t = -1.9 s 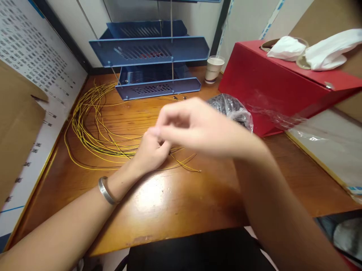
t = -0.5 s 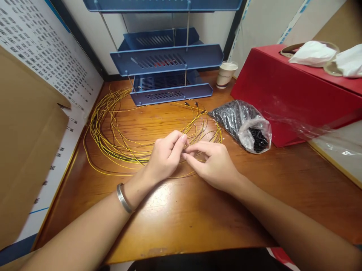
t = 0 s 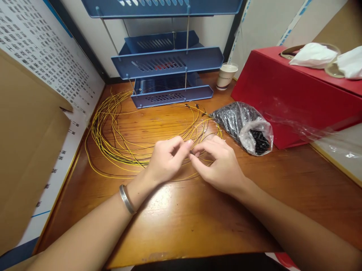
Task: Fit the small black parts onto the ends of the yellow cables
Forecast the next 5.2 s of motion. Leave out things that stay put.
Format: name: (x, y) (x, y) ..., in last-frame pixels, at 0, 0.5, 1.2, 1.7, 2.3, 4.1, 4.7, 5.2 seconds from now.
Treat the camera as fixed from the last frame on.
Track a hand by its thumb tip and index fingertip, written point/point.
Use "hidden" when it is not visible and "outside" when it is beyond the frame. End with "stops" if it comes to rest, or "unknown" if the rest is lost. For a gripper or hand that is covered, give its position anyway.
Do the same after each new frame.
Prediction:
small black sleeve: (191, 152) (195, 148) (196, 148) (196, 149) (194, 144) (267, 219) (225, 127) hidden
thin yellow cable: (189, 140) (174, 130) (178, 136) (178, 137) (180, 137) (178, 218) (216, 140) hidden
left hand: (189, 140)/(181, 156) (181, 133)/(177, 151) (190, 139)/(187, 159) (188, 138)/(188, 156) (193, 141)/(192, 151) (109, 97)/(97, 96) (224, 144)/(218, 148) (193, 112)/(186, 119)
right hand: (192, 154)/(194, 158) (193, 150)/(194, 150) (196, 151)/(194, 150) (196, 151)/(193, 151) (196, 148)/(192, 146) (278, 225)/(264, 214) (226, 126)/(222, 124) (234, 118)/(234, 114)

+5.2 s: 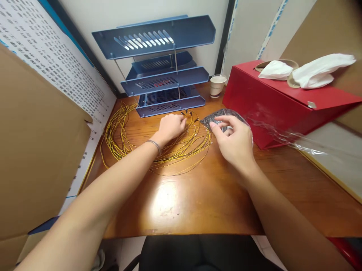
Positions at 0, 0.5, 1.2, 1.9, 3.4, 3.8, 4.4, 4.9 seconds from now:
left hand: (186, 119)/(181, 125) (187, 130)/(190, 130) (197, 127)/(196, 128) (192, 151)/(188, 160) (189, 153)/(183, 163) stops
right hand: (211, 123)/(214, 120) (215, 123)/(215, 123) (202, 133)/(201, 128) (205, 129)/(206, 119) (190, 138)/(184, 126) (188, 140)/(182, 133) (188, 142)/(181, 141) (190, 137)/(186, 143)

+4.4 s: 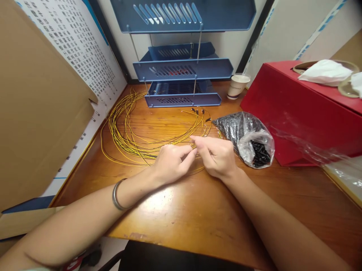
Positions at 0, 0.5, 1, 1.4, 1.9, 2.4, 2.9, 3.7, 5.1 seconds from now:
thin yellow cable: (196, 147) (198, 146) (200, 146) (200, 148) (200, 147) (203, 143) (199, 146) (203, 139) (207, 141)
left hand: (196, 152)/(186, 165) (198, 154)/(186, 166) (197, 154)/(187, 167) (197, 153)/(193, 164) (199, 155)/(194, 164) (199, 154)/(196, 162) (199, 154)/(195, 162) (199, 154)/(197, 160) (191, 139)/(198, 139)
right hand: (197, 142)/(189, 140) (201, 137)/(194, 142) (204, 135)/(199, 141) (204, 138)/(196, 140) (208, 136)/(199, 136) (214, 133)/(202, 129) (205, 137)/(197, 140) (211, 133)/(204, 129) (259, 152)/(257, 152)

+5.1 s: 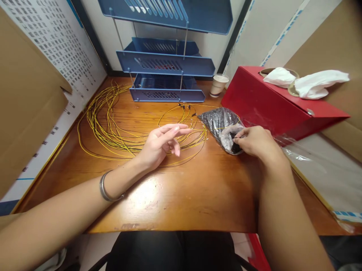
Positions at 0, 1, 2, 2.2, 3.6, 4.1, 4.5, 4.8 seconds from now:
small black sleeve: hidden (196, 128) (186, 134) (187, 134) (179, 142) (176, 145) stops
thin yellow cable: (195, 130) (193, 141) (190, 141) (191, 142) (182, 130) stops
left hand: (181, 128)/(187, 129) (198, 147)/(194, 162) (200, 146)/(188, 163) (199, 147)/(187, 163) (184, 126)/(183, 144) (183, 126)/(187, 131) (184, 130)/(190, 134) (183, 127)/(189, 133)
right hand: (236, 142)/(234, 142) (195, 120)/(194, 124) (187, 128)/(186, 129) (187, 127)/(186, 128) (178, 145)/(180, 144) (176, 149)/(177, 148) stops

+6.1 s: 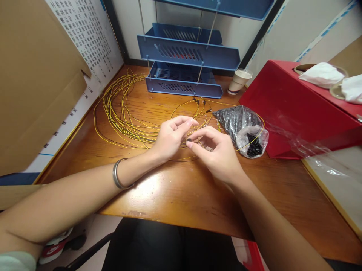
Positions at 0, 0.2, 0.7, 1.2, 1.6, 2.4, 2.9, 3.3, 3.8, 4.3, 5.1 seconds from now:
left hand: (199, 119)/(197, 126) (198, 118)/(197, 127) (196, 116)/(199, 127) (197, 118)/(202, 129) (202, 123)/(206, 137) (199, 118)/(194, 142) (200, 118)/(204, 135) (202, 121)/(206, 132) (199, 119)/(206, 136) (198, 122)/(197, 145) (199, 128)/(209, 134)

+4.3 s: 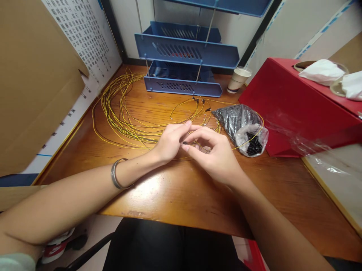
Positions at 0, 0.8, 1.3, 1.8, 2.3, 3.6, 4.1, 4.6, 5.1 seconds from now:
left hand: (197, 121)/(196, 144) (198, 127)/(209, 133) (195, 125)/(210, 132) (200, 121)/(210, 130) (189, 112)/(202, 127) (199, 119)/(199, 125) (191, 112)/(197, 120) (199, 118)/(198, 125) (192, 116)/(201, 120)
right hand: (185, 148)/(185, 146) (186, 146)/(186, 146) (186, 146)/(186, 145) (186, 147)/(185, 146) (186, 148)/(184, 145) (190, 142)/(188, 141) stops

